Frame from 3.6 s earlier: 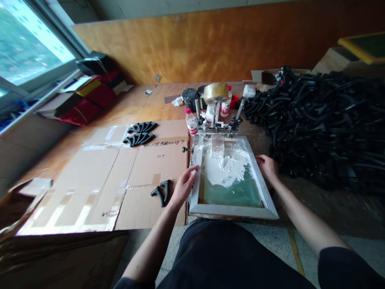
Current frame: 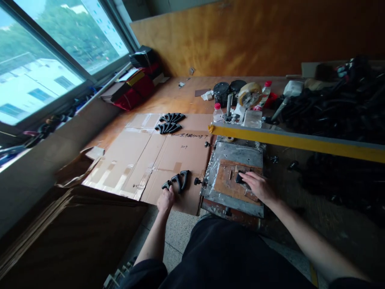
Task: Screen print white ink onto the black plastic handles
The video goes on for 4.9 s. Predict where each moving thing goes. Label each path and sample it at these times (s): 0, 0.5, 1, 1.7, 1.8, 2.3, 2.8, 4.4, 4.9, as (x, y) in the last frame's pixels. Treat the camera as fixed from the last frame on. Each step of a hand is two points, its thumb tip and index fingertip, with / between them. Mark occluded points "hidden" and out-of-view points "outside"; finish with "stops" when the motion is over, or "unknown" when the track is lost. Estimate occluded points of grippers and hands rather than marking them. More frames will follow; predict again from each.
aluminium screen printing frame: (283, 136) (283, 136) (264, 173) (247, 179) (247, 179) (251, 181) (283, 143) (255, 180) (247, 178)
ink-stained squeegee: (253, 119) (253, 119) (253, 119) (247, 183) (246, 179) (246, 146) (255, 122) (255, 122) (242, 180)
black plastic handle: (243, 179) (241, 176) hidden hidden hidden hidden (243, 175) (169, 184) (169, 184)
right hand: (246, 180)/(240, 174) (230, 189)/(227, 175) unknown

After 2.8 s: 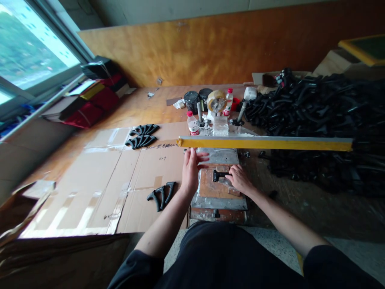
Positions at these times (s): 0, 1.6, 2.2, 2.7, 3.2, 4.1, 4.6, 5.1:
aluminium screen printing frame: (247, 140) (233, 177) (227, 177) (227, 178) (247, 146) (244, 132) stops
ink-stained squeegee: (221, 126) (221, 126) (220, 180) (222, 178) (219, 124) stops
black plastic handle: (170, 191) (170, 191) (170, 191) (170, 191) (170, 191) (170, 191) (170, 191) (149, 191)
black plastic handle: (162, 195) (162, 195) (162, 195) (162, 195) (162, 195) (162, 195) (162, 195) (145, 196)
black plastic handle: (155, 198) (155, 198) (155, 198) (155, 198) (155, 198) (155, 198) (155, 198) (145, 197)
black plastic handle: (221, 175) (147, 204) (147, 204) (147, 204) (147, 204) (147, 204) (147, 204) (136, 200)
black plastic handle: hidden hidden hidden hidden (222, 176) (140, 214) (141, 207) (131, 208)
black plastic handle: hidden hidden hidden hidden hidden (266, 157) (219, 177) (221, 175)
left hand: (194, 151)/(202, 151) (195, 168)/(199, 165) (201, 179)/(199, 173) (201, 179)/(199, 173) (183, 140)/(197, 140) (147, 206)/(150, 214) (160, 205)/(153, 203) (158, 204)/(151, 199)

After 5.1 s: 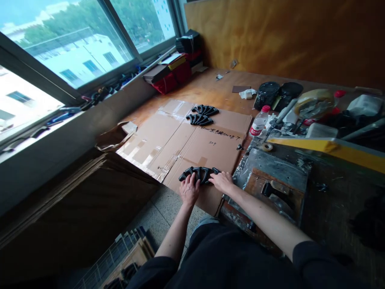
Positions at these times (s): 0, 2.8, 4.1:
aluminium screen printing frame: (328, 148) (278, 198) (352, 165)
ink-stained squeegee: (322, 132) (304, 181) (354, 141)
black plastic handle: (212, 173) (218, 139) (218, 139)
black plastic handle: (205, 174) (214, 136) (214, 136)
black plastic handle: (199, 173) (210, 135) (210, 135)
black plastic handle: (192, 172) (205, 135) (205, 135)
black plastic handle: (185, 175) (200, 136) (200, 136)
left hand: (199, 181)/(194, 173) (251, 189)/(247, 177) (290, 140)/(291, 140)
right hand: (209, 179)/(212, 178) (287, 181)/(287, 175) (308, 195)/(309, 199)

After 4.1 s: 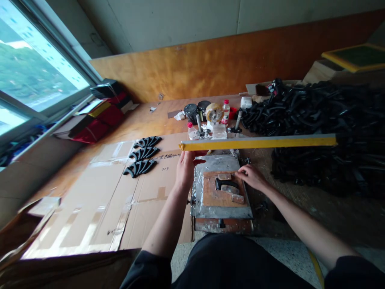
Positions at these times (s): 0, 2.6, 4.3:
aluminium screen printing frame: (244, 141) (237, 182) (243, 147)
left hand: (189, 147)/(196, 144) (196, 178)/(202, 177) (192, 154)/(200, 154)
right hand: (238, 172)/(241, 174) (257, 163)/(251, 168) (233, 177)/(236, 178)

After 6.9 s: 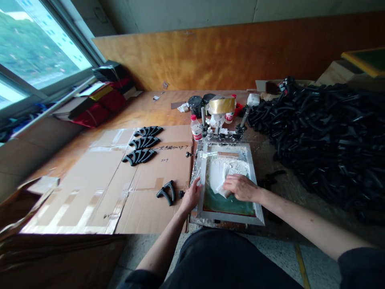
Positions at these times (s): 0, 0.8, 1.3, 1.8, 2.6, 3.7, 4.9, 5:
aluminium screen printing frame: (228, 181) (246, 161) (246, 141) (246, 141) (236, 178) (229, 182) (254, 141) (254, 141)
ink-stained squeegee: (226, 189) (229, 133) (229, 133) (229, 133) (229, 133) (221, 167) (225, 127) (225, 127)
black plastic handle: hidden hidden (206, 190) (161, 195) stops
black plastic handle: hidden hidden hidden (261, 172) hidden hidden (156, 210) (156, 203)
left hand: (201, 185)/(200, 178) (186, 152)/(200, 150) (209, 187)/(214, 192) (167, 195)/(167, 207) (195, 172)/(201, 168) (204, 185)/(200, 176) (161, 201)/(169, 207) (162, 200)/(167, 212)
right hand: (228, 187)/(226, 190) (262, 141)/(258, 143) (220, 189)/(219, 190) (259, 174)/(256, 169) (262, 160)/(257, 157) (220, 173)/(215, 164) (276, 174)/(267, 169) (278, 174)/(273, 170)

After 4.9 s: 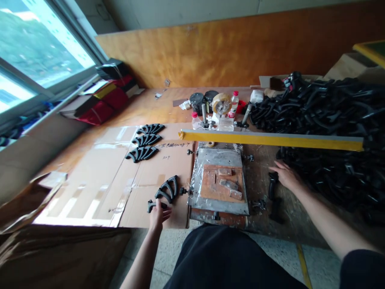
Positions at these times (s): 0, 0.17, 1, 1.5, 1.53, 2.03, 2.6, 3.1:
aluminium screen printing frame: (253, 138) (253, 138) (236, 180) (228, 179) (228, 179) (229, 180) (254, 136) (250, 133)
ink-stained squeegee: (226, 124) (226, 124) (226, 124) (222, 175) (223, 179) (225, 183) (227, 122) (227, 122)
black plastic handle: hidden (276, 171) hidden hidden hidden hidden (225, 178) (191, 192)
left hand: (162, 197)/(170, 203) (163, 196)/(168, 208) (195, 171)/(200, 168) (202, 183)/(201, 177) (202, 183)/(201, 178) (203, 183)/(201, 178) (187, 138)/(200, 138) (193, 189)/(203, 193)

